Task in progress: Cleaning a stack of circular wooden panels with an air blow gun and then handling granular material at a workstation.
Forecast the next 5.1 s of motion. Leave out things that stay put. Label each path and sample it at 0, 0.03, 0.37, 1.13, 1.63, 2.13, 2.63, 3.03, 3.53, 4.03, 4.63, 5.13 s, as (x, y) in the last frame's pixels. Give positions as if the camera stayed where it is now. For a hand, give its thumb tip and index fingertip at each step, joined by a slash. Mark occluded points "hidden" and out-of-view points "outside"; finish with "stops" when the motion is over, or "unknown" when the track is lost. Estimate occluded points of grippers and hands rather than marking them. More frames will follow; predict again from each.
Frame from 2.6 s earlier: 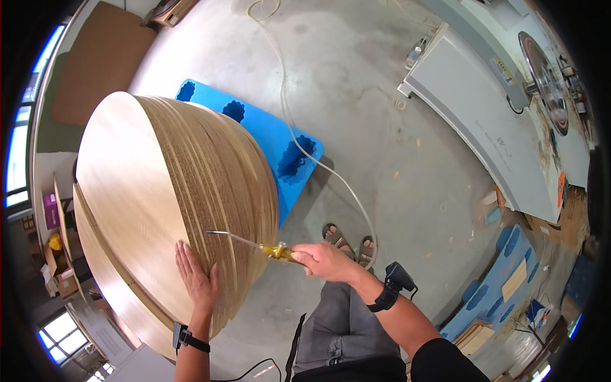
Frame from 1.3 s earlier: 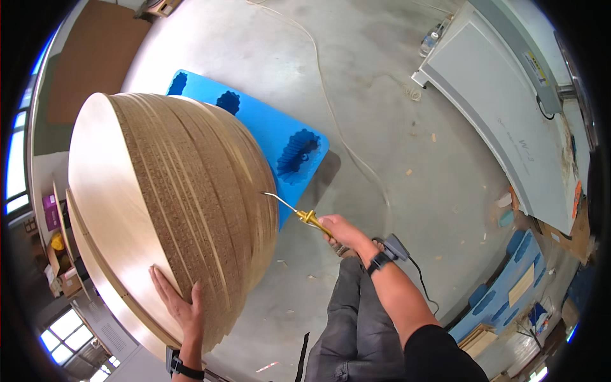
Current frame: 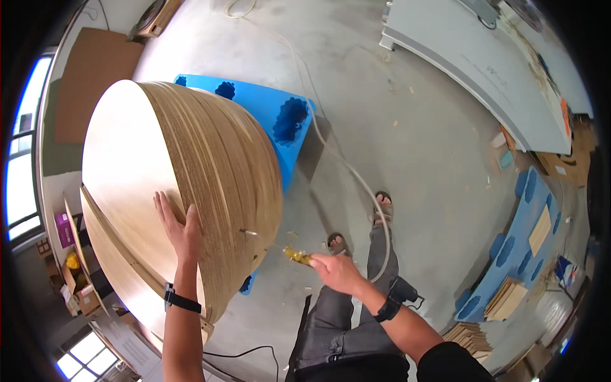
brass air blow gun: (299, 256) (299, 259) (313, 248) (276, 317) (309, 256) (288, 289) (271, 321) (274, 307) (285, 311) (287, 320) (260, 345) (276, 292)
translucent air hose: (355, 174) (357, 168) (359, 190) (354, 231) (342, 216) (341, 238) (339, 273) (322, 278) (331, 283) (301, 286) (307, 318) (320, 276)
left hand: (193, 209)/(162, 193) (191, 210)/(160, 193) (212, 283)/(181, 261) (210, 283)/(176, 261) (206, 280)/(175, 260) (199, 280)/(165, 261) (205, 270)/(175, 252) (208, 269)/(179, 251) (206, 322)/(185, 307) (203, 311)/(180, 297) (198, 297)/(178, 284) (190, 298)/(170, 280)
right hand: (312, 267)/(311, 266) (314, 266)/(315, 266) (320, 252)/(320, 258) (292, 319)/(289, 313) (316, 258)/(315, 264) (297, 295)/(296, 295) (284, 327)/(283, 323) (283, 314)/(281, 313) (292, 318)/(291, 317) (294, 327)/(291, 324) (270, 353)/(266, 347) (281, 297)/(278, 298)

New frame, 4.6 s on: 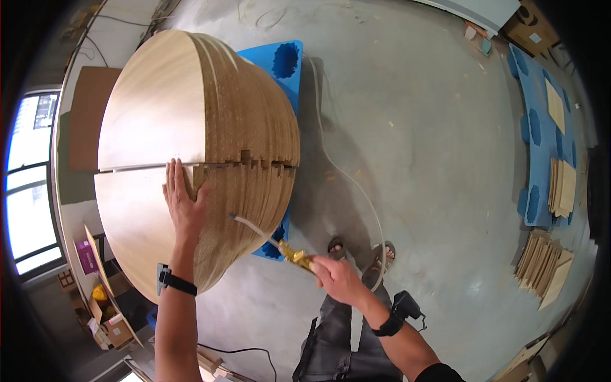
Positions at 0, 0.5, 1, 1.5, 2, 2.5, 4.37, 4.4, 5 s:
brass air blow gun: (297, 257) (314, 229) (329, 204) (324, 208) (309, 205) (306, 253) (292, 279) (288, 278) (263, 280)
translucent air hose: (351, 179) (360, 191) (354, 171) (359, 173) (334, 150) (348, 203) (345, 264) (343, 257) (306, 162)
left hand: (202, 185)/(177, 159) (191, 184)/(169, 156) (202, 180)/(177, 150) (193, 176)/(173, 152) (183, 182)/(166, 158) (193, 173)/(174, 148) (194, 268)/(175, 248) (192, 268)/(173, 249) (186, 270)/(168, 251)
right hand: (314, 267)/(308, 264) (321, 231)/(320, 237) (336, 210)/(333, 217) (330, 215)/(327, 217) (317, 213)/(314, 215) (321, 254)/(320, 250) (296, 283)/(296, 288) (294, 283)/(292, 289) (269, 289)/(263, 286)

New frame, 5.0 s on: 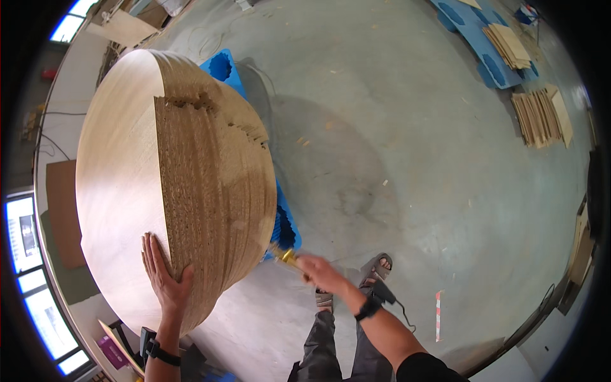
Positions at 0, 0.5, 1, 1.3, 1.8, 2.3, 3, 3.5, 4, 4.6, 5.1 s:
brass air blow gun: (287, 257) (316, 233) (286, 284) (268, 297) (299, 244) (282, 317) (283, 318) (240, 359) (275, 350) (266, 302) (254, 322)
translucent air hose: (272, 95) (307, 173) (341, 286) (333, 296) (306, 207) (354, 298) (318, 330) (288, 352) (290, 345) (291, 297) (286, 321)
left hand: (184, 267)/(151, 236) (176, 255)/(151, 230) unknown
right hand: (299, 263)/(291, 266) (321, 240)/(319, 242) (292, 299)/(288, 293) (284, 306)/(276, 300) (309, 252)/(305, 254) (294, 325)/(297, 320) (291, 323)/(288, 318) (250, 366)/(250, 360) (280, 358)/(280, 354) (268, 306)/(265, 311) (258, 328)/(255, 328)

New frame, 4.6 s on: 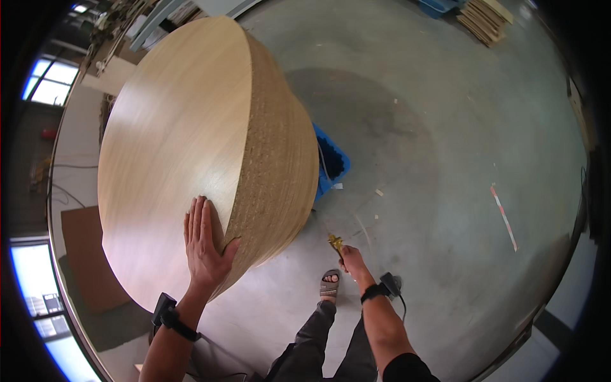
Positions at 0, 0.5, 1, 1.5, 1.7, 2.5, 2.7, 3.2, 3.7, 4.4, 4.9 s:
brass air blow gun: (336, 244) (330, 268) (304, 292) (299, 336) (290, 344) (261, 318) (254, 321) (214, 341) (189, 344) (202, 309) (210, 314)
translucent air hose: (361, 224) (368, 248) (370, 238) (346, 282) (317, 265) (293, 257) (299, 273) (268, 330) (231, 340) (240, 315) (242, 315)
left hand: (233, 241)/(208, 200) (226, 231)/(202, 196) (218, 229)/(201, 195) (208, 279)/(186, 253) (199, 294)/(177, 270) (188, 288)/(171, 271) (189, 293)/(179, 281) (169, 294)/(157, 276) (160, 290)/(145, 266) (154, 283)/(139, 269) (149, 281)/(143, 276)
right hand: (339, 248)/(338, 257) (338, 273)/(333, 279) (315, 297)/(311, 296) (305, 347)/(303, 347) (299, 351)/(295, 356) (263, 329)/(264, 323) (258, 330)/(258, 323) (219, 350)/(221, 345) (195, 355)/(197, 350) (205, 318)/(206, 313) (211, 322)/(213, 318)

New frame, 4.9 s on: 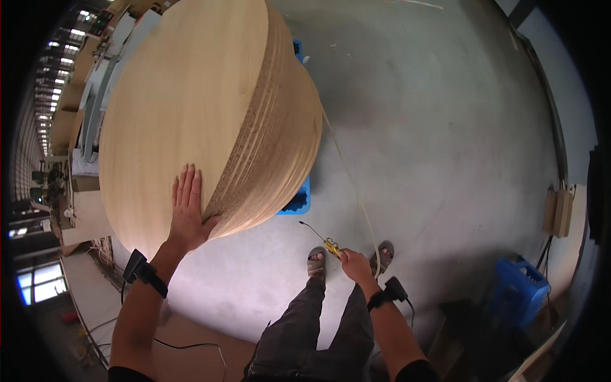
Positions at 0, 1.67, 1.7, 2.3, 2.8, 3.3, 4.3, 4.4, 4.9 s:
brass air blow gun: (332, 247) (269, 266) (264, 266) (254, 258) (285, 250) (214, 300) (322, 231) (305, 242) (282, 184)
translucent air hose: (358, 196) (314, 256) (312, 258) (302, 251) (323, 248) (283, 270) (361, 188) (365, 180) (423, 69)
left hand: (215, 219)/(196, 173) (154, 254)/(139, 223) (155, 253)/(140, 223) (151, 255)/(130, 219) (151, 260)/(128, 219) (159, 258)/(140, 220) (231, 199)/(210, 150) (226, 184)/(204, 144) (220, 167)/(191, 152)
right hand: (342, 253)/(340, 252) (270, 276)/(273, 274) (270, 277)/(272, 274) (258, 266)/(262, 262) (289, 259)/(291, 256) (229, 307)/(224, 301) (329, 238)/(328, 239) (315, 248)/(311, 242) (313, 196)/(319, 183)

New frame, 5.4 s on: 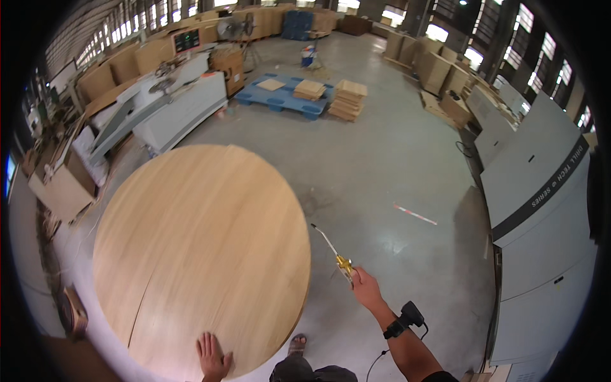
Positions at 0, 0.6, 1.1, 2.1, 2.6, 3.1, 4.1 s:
brass air blow gun: (345, 266) (416, 204) (434, 125) (237, 64) (203, 57) (177, 53) (86, 123)
translucent air hose: (329, 282) (381, 229) (374, 144) (230, 102) (202, 95) (96, 55) (84, 170)
left hand: (230, 355)/(211, 337) (297, 278)/(278, 267) (269, 211)/(249, 214) (228, 150)/(210, 160) (194, 118)/(192, 116) (75, 82)/(71, 84) (99, 205)/(101, 214)
right hand: (353, 274)/(358, 273) (414, 210)/(414, 215) (432, 126)/(430, 126) (237, 67)/(239, 69) unknown

